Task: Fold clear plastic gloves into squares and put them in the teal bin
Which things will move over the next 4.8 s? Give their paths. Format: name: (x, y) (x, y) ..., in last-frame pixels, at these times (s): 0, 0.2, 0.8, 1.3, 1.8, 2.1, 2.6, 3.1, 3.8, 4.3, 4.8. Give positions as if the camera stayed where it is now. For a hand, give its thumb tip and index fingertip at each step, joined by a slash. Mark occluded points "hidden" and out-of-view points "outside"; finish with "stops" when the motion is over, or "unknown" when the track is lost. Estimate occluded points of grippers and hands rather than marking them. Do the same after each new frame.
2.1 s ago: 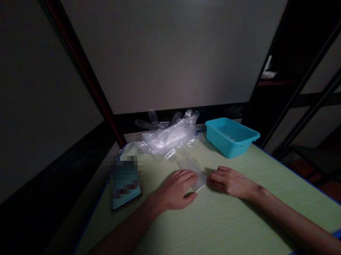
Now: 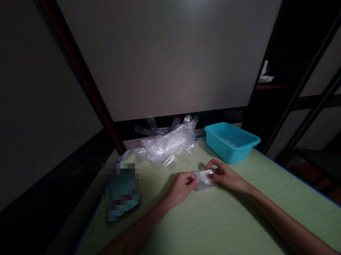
left hand: (198, 183)/(197, 187) (197, 180)/(195, 183) (196, 182)/(189, 170) (196, 183)/(189, 167) (195, 183)/(189, 167) (191, 180)/(188, 169) (203, 194)/(204, 175) (205, 197)/(202, 175) (202, 198)/(198, 170) (196, 191)/(194, 165) (197, 192)/(196, 167)
right hand: (208, 176)/(209, 171) (209, 175)/(209, 168) (210, 173)/(211, 169) (205, 185)/(200, 176) (203, 203)/(196, 173) unknown

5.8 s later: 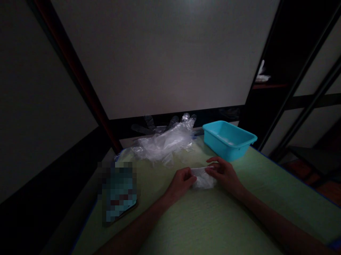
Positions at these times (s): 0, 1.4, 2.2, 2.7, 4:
clear plastic glove: (204, 178) (199, 181) (200, 177) (213, 165) (216, 143)
teal plastic bin: (229, 140) (229, 140) (229, 140) (229, 140) (213, 164)
left hand: (198, 178)/(192, 180) (195, 170)/(189, 176) (194, 168)/(190, 178) (208, 144)/(206, 149) (199, 135)/(198, 136)
right hand: (206, 170)/(208, 163) (202, 181)/(196, 170) (202, 175)/(199, 172) (218, 166)/(214, 162) (231, 139)/(214, 131)

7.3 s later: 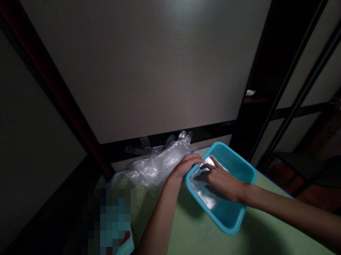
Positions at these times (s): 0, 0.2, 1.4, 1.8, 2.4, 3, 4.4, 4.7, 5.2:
clear plastic glove: (205, 186) (205, 187) (207, 185) (222, 157) stops
teal plastic bin: (222, 188) (221, 187) (221, 185) (217, 183) (224, 170) (226, 158) stops
left hand: (204, 162)/(198, 164) (203, 161)/(197, 163) (202, 161)/(199, 161) (201, 161)/(199, 162) (211, 160)/(210, 164) (217, 170)/(216, 167) (203, 201)/(207, 193) (184, 200)/(185, 194) (176, 188)/(180, 185)
right hand: (207, 185)/(195, 183) (204, 183)/(196, 184) (214, 186)/(200, 179) (219, 171)/(208, 166) (244, 174)/(240, 170) (243, 166)/(240, 162) (194, 169)/(186, 161) (160, 185)/(145, 173) (203, 191)/(195, 189)

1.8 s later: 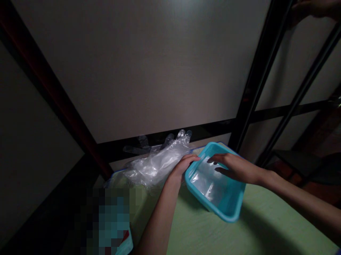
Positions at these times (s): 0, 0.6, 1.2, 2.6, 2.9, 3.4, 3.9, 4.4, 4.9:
teal plastic bin: (216, 181) (223, 169) (225, 157) (224, 154) stops
clear plastic glove: hidden hidden hidden hidden hidden (178, 177) (193, 200) (196, 211) (205, 218)
left hand: (199, 160)/(198, 161) (210, 158)/(208, 163) (216, 168)/(215, 165) (202, 199)/(205, 191) (183, 199)/(184, 193) (175, 187)/(178, 184) (181, 187)/(184, 182) (189, 192)/(191, 189) (197, 199)/(201, 192)
right hand: (217, 170)/(207, 164) (242, 172)/(238, 168) (241, 164)/(239, 161) (192, 168)/(185, 160) (158, 184)/(143, 172) (202, 189)/(193, 188) (215, 195)/(208, 190) (202, 207)/(198, 194) (204, 204)/(203, 206)

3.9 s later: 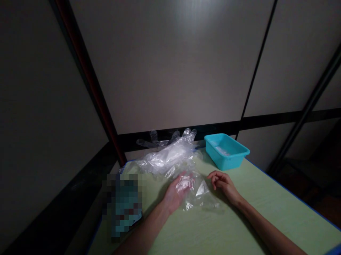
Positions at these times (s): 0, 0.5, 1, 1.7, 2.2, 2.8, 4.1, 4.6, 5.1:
clear plastic glove: (194, 188) (196, 196) (204, 202) (201, 183) (209, 204) (215, 208) (211, 213) (213, 212) (210, 210)
left hand: (183, 176)/(186, 173) (190, 180)/(192, 178) (198, 185)/(202, 181) (181, 175)/(183, 172) (185, 184)/(180, 171) (206, 211)/(207, 189) (201, 204)/(199, 184) (201, 204)/(198, 185) unknown
right hand: (215, 184)/(208, 179) (201, 192)/(199, 182) (203, 191)/(203, 192) (222, 172)/(221, 172) (234, 168)/(230, 167) (218, 200)/(208, 192) (209, 193)/(206, 176) (204, 200)/(196, 182) (214, 189)/(210, 174)

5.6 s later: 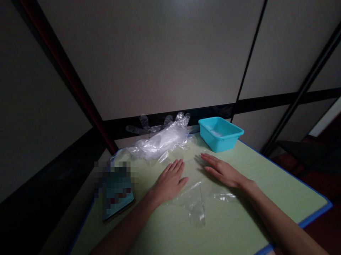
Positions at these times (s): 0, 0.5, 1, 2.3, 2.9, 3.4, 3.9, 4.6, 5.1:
left hand: (188, 179)/(185, 164) (194, 182)/(194, 165) (192, 181)/(192, 166) (209, 171)/(202, 159) (197, 184)/(194, 166) (197, 184)/(194, 166) (185, 184)/(182, 166) (202, 171)/(200, 160) (181, 173)/(181, 163)
right hand: (206, 169)/(200, 156) (196, 179)/(193, 163) (203, 185)/(200, 164) (214, 185)/(211, 164) (215, 175)/(207, 157) (208, 170)/(204, 156) (208, 168)/(204, 155) (209, 167)/(204, 156) (211, 165)/(206, 152)

